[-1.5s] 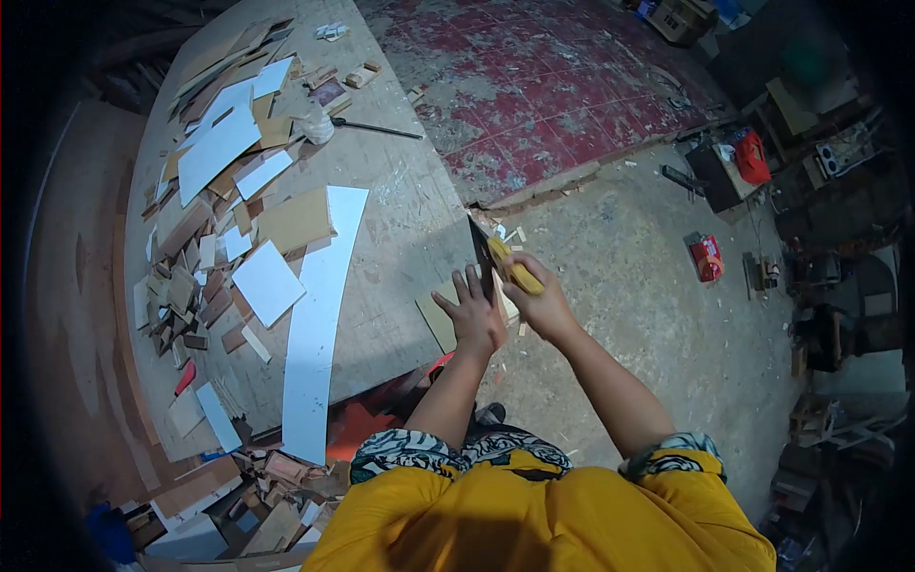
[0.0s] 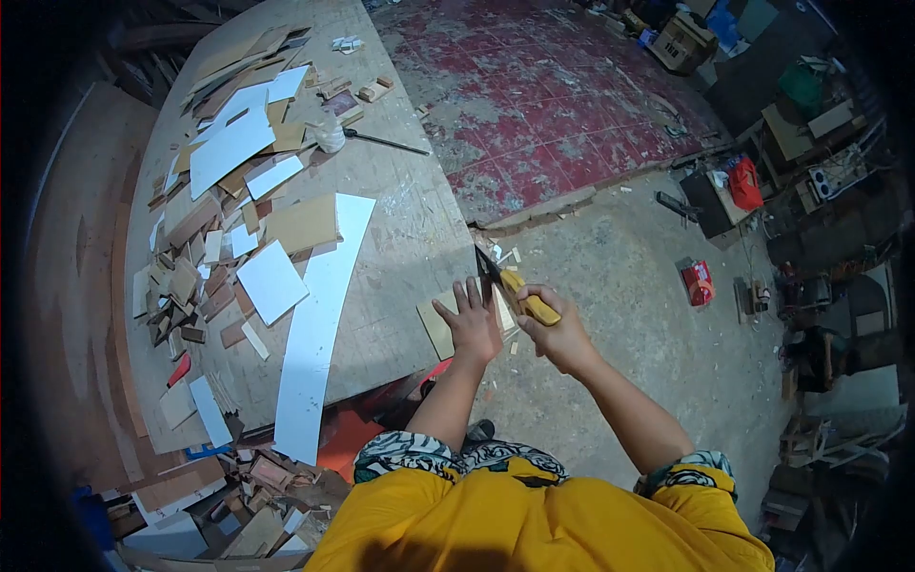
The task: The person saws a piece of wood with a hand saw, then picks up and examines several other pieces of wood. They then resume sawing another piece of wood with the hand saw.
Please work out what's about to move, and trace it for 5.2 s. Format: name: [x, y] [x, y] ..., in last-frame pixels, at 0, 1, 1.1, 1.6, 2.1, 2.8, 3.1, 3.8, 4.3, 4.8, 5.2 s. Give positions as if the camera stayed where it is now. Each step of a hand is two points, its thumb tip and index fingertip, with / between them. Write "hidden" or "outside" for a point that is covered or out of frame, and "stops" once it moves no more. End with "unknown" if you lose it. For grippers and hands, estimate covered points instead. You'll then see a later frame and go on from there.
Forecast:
hand saw with yellow handle: [508, 282] [534, 304] [546, 321] [552, 357] [549, 341] [531, 323] [521, 319] [489, 309] [478, 305] [492, 327] [508, 303]
tan rectangular plywood piece: [460, 315] [459, 316] [462, 315] [483, 335] [477, 339] [475, 337] [474, 337] [449, 300] [443, 304] [445, 304] [445, 365]
left hand: [489, 325]/[483, 281] [499, 335]/[482, 278] [502, 335]/[481, 276] [502, 361]/[479, 290] [510, 371]/[502, 306] [506, 365]/[499, 306] [496, 365]/[495, 310] [454, 298]/[452, 289] [459, 303]/[456, 297] [455, 299]/[450, 284] [443, 351]/[442, 332]
right hand: [518, 319]/[519, 297] [550, 330]/[554, 311] [561, 351]/[564, 334] [570, 403]/[574, 384] [570, 390]/[577, 371] [545, 366]/[549, 345] [535, 363]/[539, 343] [505, 377]/[511, 356] [490, 369]/[496, 350] [509, 387]/[514, 369] [532, 371]/[532, 349]

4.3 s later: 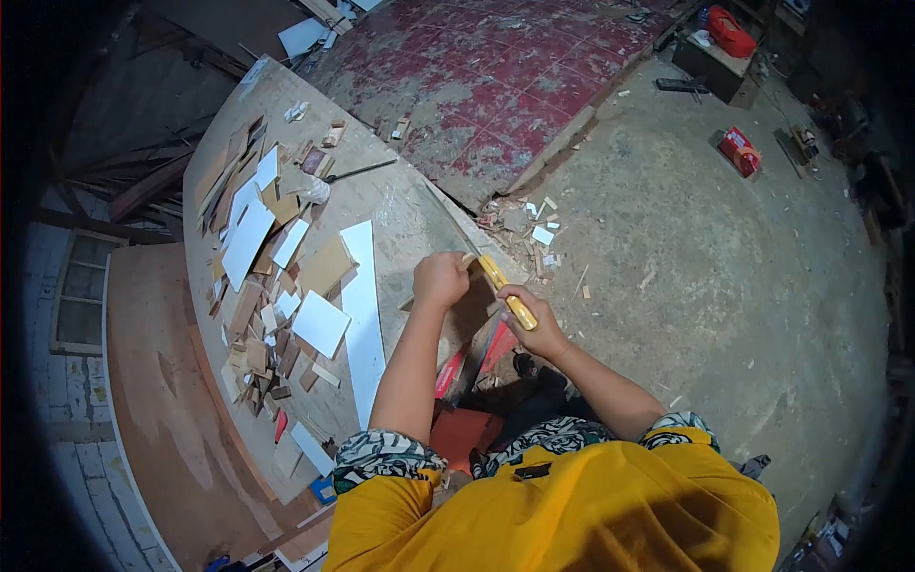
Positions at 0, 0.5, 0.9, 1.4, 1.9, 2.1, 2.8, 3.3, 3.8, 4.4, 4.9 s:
hand saw with yellow handle: [486, 266] [511, 281] [495, 253] [427, 285] [454, 260] [433, 268] [395, 254] stops
tan rectangular plywood piece: [449, 279] [452, 278] [439, 332] [418, 369] [394, 380] [392, 391] [366, 368] [383, 314] [400, 346] [363, 359] [364, 370]
left hand: [463, 272]/[459, 268] [457, 271]/[450, 259] [431, 320]/[426, 303] [391, 303]/[422, 323] [404, 318]/[429, 347] [400, 327]/[427, 357] [318, 353]/[358, 332] [366, 317]/[372, 306] [375, 351]/[376, 345] [372, 350]/[331, 348] [390, 390]/[341, 373]
right hand: [504, 320]/[501, 300] [537, 332]/[534, 312] [515, 307]/[512, 286] [457, 344]/[446, 316] [486, 332]/[465, 312] [462, 328]/[439, 314] [378, 340]/[355, 330] [380, 277]/[380, 273] [434, 297]/[426, 291] outside [340, 327]/[338, 314]

